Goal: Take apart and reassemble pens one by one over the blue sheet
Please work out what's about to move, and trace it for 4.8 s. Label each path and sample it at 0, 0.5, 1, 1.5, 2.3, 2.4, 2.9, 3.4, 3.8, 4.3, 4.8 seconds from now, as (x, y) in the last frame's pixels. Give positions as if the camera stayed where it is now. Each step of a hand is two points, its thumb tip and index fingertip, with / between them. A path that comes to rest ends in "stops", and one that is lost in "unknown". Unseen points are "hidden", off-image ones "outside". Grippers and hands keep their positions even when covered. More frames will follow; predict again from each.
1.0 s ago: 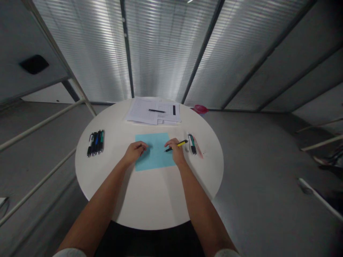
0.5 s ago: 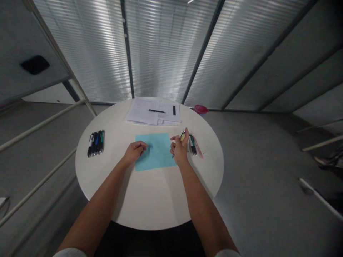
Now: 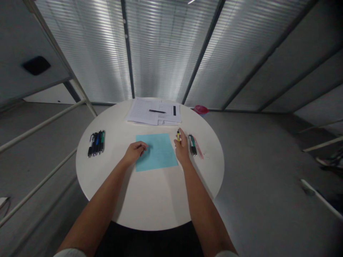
yellow and black pen: (178, 135) (180, 138) (187, 140) (186, 145) stops
green and black pen: (102, 141) (102, 141) (102, 141) (102, 141) (102, 141) (102, 141) (102, 141) (107, 139) (110, 139) (111, 140) (113, 137)
left hand: (144, 149)/(148, 147) (144, 149)/(147, 147) (144, 149)/(148, 147) (144, 149)/(148, 147) (129, 140)/(129, 138) (122, 140)/(121, 135) (116, 145)/(112, 140) (111, 145)/(106, 143) (107, 143)/(105, 138) (109, 142)/(105, 140) (109, 138)/(107, 138)
right hand: (176, 141)/(179, 130) (180, 145)/(177, 140) (183, 146)/(182, 141) (167, 147)/(164, 146) stops

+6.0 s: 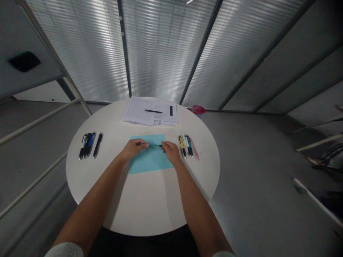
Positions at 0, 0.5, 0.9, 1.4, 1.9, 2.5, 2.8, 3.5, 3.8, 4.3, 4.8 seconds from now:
left hand: (149, 146)/(148, 146) (142, 141)/(142, 142) stops
right hand: (163, 141)/(163, 150) (167, 138)/(166, 147) (168, 138)/(168, 148) (168, 139)/(167, 146) (166, 140)/(167, 148) (167, 139)/(167, 148) (166, 141)/(165, 145) (164, 141)/(164, 141) stops

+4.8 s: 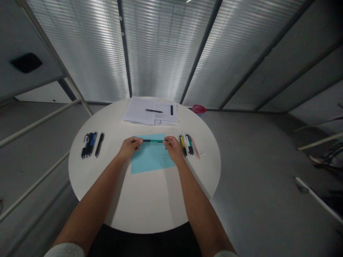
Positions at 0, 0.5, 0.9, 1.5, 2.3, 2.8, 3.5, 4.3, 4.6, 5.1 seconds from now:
right hand: (164, 142)/(165, 139) (163, 142)/(164, 139) (163, 143)/(164, 139) (165, 141)/(163, 141) (164, 141)/(161, 143) (161, 144)/(159, 142) (161, 144)/(160, 142) (160, 145)/(160, 143) (160, 145)/(160, 143) (159, 147)/(158, 144)

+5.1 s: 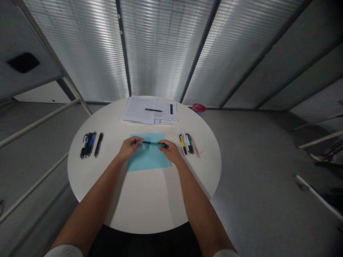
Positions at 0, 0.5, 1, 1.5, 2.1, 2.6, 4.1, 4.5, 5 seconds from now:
green and black pen: (155, 143) (156, 143) (160, 140) (166, 137) (166, 140) (166, 143) stops
thin pen ink refill: hidden hidden (141, 136) (142, 134) (144, 139) (145, 139) (154, 142) stops
left hand: (142, 142)/(143, 140) (142, 140)/(141, 142) (135, 134)/(135, 136) (134, 135)/(134, 136) (138, 136)/(136, 139) (139, 137)/(138, 139) (141, 141)/(141, 142) (142, 144)/(144, 142) (139, 139)/(140, 138)
right hand: (159, 146)/(158, 143) (160, 145)/(159, 143) (165, 143)/(163, 139) (171, 139)/(170, 136) (171, 138)/(171, 138) (172, 135)/(169, 138) (173, 137)/(168, 137) (168, 139)/(166, 138) (165, 140)/(171, 132)

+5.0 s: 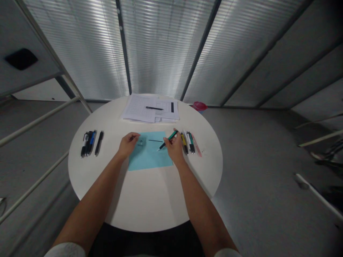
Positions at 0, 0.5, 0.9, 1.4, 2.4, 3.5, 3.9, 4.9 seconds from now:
green and black pen: (169, 140) (168, 141) (166, 146) (165, 146) (169, 139) (158, 145) (161, 144) (160, 141)
left hand: (139, 138)/(140, 136) (139, 138)/(141, 137) (139, 137)/(140, 136) (133, 134)/(133, 132) (137, 137)/(139, 136) (138, 138)/(140, 137) (138, 138)/(140, 137) (154, 148)/(154, 144)
right hand: (165, 138)/(172, 131) (167, 137)/(176, 130) (164, 141)/(167, 134) (173, 138)/(172, 135) (168, 140)/(168, 136) (160, 152)/(153, 146) (161, 150)/(156, 146) (154, 144)/(156, 141)

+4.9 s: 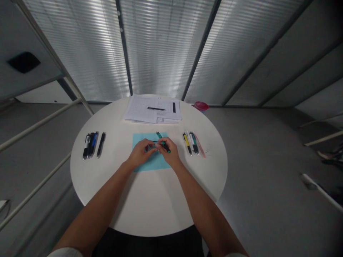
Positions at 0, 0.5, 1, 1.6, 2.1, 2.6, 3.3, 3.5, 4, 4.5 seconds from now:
left hand: (157, 149)/(157, 145) (155, 146)/(155, 147) (153, 141)/(150, 141) (153, 142)/(153, 141) (151, 141)/(151, 140) (153, 142)/(152, 142) (154, 142)/(153, 143) (154, 143)/(153, 144) (154, 142)/(153, 143) (150, 141)/(152, 139)
right hand: (157, 145)/(159, 142) (161, 142)/(161, 140) (165, 141)/(163, 138) (159, 145)/(155, 139) (158, 146)/(153, 140) (158, 147)/(154, 141) (158, 146)/(155, 141) (158, 147)/(154, 142) (157, 147)/(153, 143) (163, 142)/(160, 137)

